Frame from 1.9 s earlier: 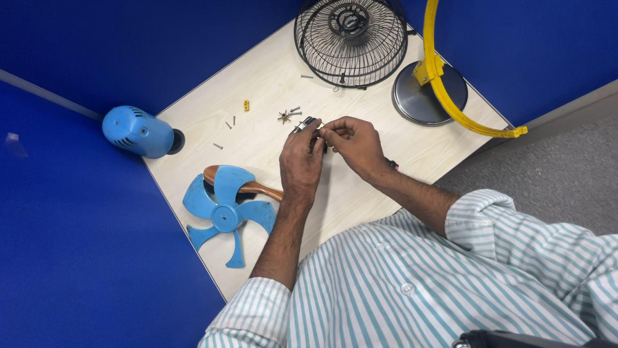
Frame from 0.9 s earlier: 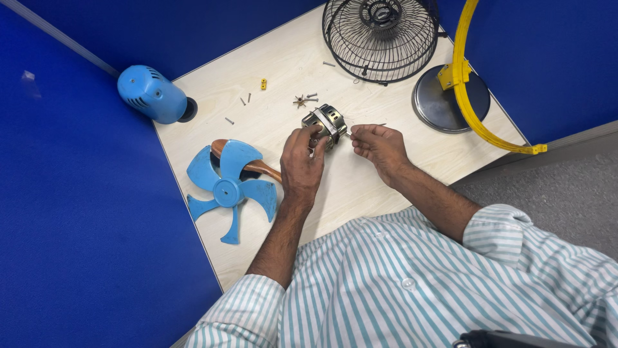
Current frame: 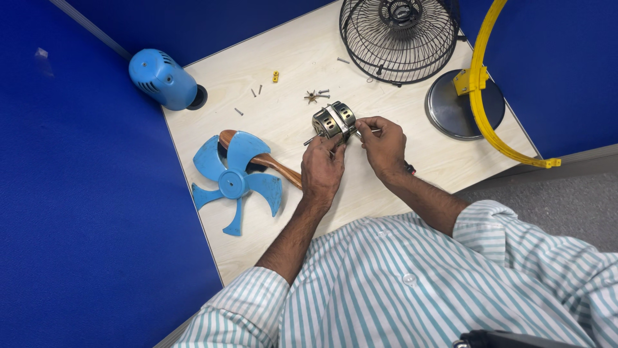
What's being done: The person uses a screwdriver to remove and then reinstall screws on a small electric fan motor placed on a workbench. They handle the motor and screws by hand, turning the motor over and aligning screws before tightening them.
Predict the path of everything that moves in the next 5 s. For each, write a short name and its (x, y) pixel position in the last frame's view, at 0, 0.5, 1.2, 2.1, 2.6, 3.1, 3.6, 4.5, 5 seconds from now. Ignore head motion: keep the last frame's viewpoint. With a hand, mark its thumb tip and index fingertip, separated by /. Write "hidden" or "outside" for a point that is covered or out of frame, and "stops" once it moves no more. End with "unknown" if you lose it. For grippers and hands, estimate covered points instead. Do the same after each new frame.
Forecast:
right hand: (358, 123)/(357, 125) (355, 127)/(357, 128) (353, 127)/(359, 132) (355, 134)/(356, 138) (351, 132)/(355, 131) (350, 134)/(352, 129) (355, 130)/(359, 132) (352, 130)/(355, 133) (351, 130)/(352, 136)

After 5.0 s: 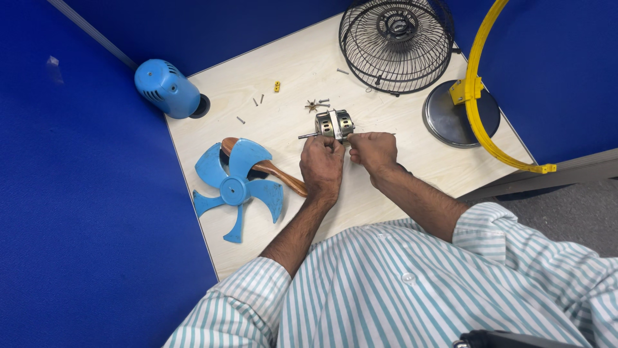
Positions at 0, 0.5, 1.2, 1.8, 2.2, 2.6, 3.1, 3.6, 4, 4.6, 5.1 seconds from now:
metal fan motor: (334, 125) (334, 126) (333, 124) (336, 123) (343, 128) (339, 141) stops
screwdriver with black and red handle: (406, 174) (406, 174) (406, 174) (406, 174) (406, 174) (406, 174) (406, 174) (406, 174) (375, 156) (383, 171) (380, 171)
left hand: (340, 145)/(334, 149) (339, 146)/(334, 148) (342, 145)/(342, 139) (341, 141)/(337, 139) (345, 135)/(348, 118) (344, 139)/(348, 126) (348, 138)/(344, 126) (347, 137)/(341, 129) (347, 135)/(340, 129) stops
right hand: (350, 138)/(351, 144) (350, 137)/(353, 141) (347, 145)/(355, 127) (345, 143)/(353, 129) (348, 142)/(352, 131) (349, 142)/(354, 131) (359, 139)/(353, 130) (373, 139)/(370, 119) (376, 162)/(384, 151) (389, 178)/(387, 165) (377, 181)/(378, 164)

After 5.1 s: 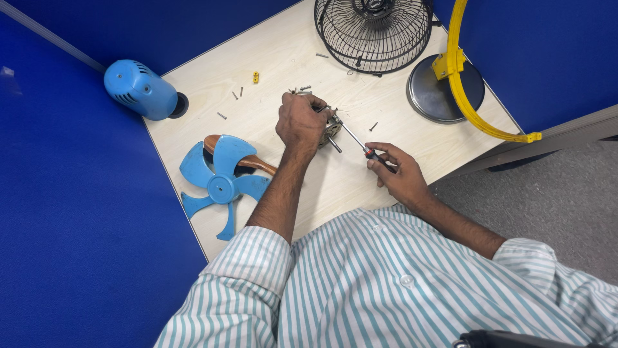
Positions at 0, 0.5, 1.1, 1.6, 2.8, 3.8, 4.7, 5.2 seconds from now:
right hand: (368, 165)/(367, 147) (370, 161)/(365, 148) (363, 169)/(368, 153) (366, 166)/(370, 154) (376, 155)/(371, 157) (377, 153)/(373, 156) (374, 160)/(376, 155) (378, 153)/(376, 158)

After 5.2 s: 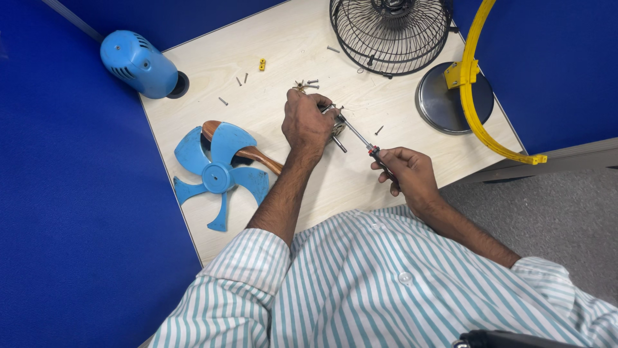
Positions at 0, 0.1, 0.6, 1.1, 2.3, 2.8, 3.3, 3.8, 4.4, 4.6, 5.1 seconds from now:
right hand: (381, 155)/(378, 160) (383, 153)/(377, 161) (374, 165)/(378, 159) (371, 169)/(379, 159) (382, 157)/(376, 165) (384, 155)/(380, 160) (384, 154)/(380, 158) (384, 155)/(380, 160) (375, 165)/(384, 154) (383, 159)/(383, 157) (385, 155)/(382, 159)

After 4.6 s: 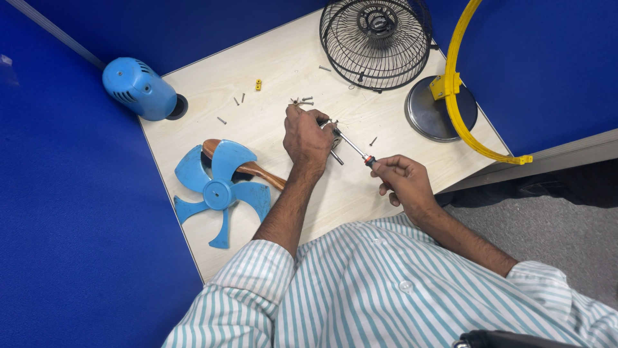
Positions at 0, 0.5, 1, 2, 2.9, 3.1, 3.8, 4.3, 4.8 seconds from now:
right hand: (377, 170)/(377, 168) (378, 166)/(376, 170) (377, 167)/(375, 167) (370, 169)/(368, 177) (378, 166)/(373, 169) (370, 173)/(376, 161) (376, 166)/(373, 167) (376, 164)/(375, 164) (371, 169)/(375, 162)

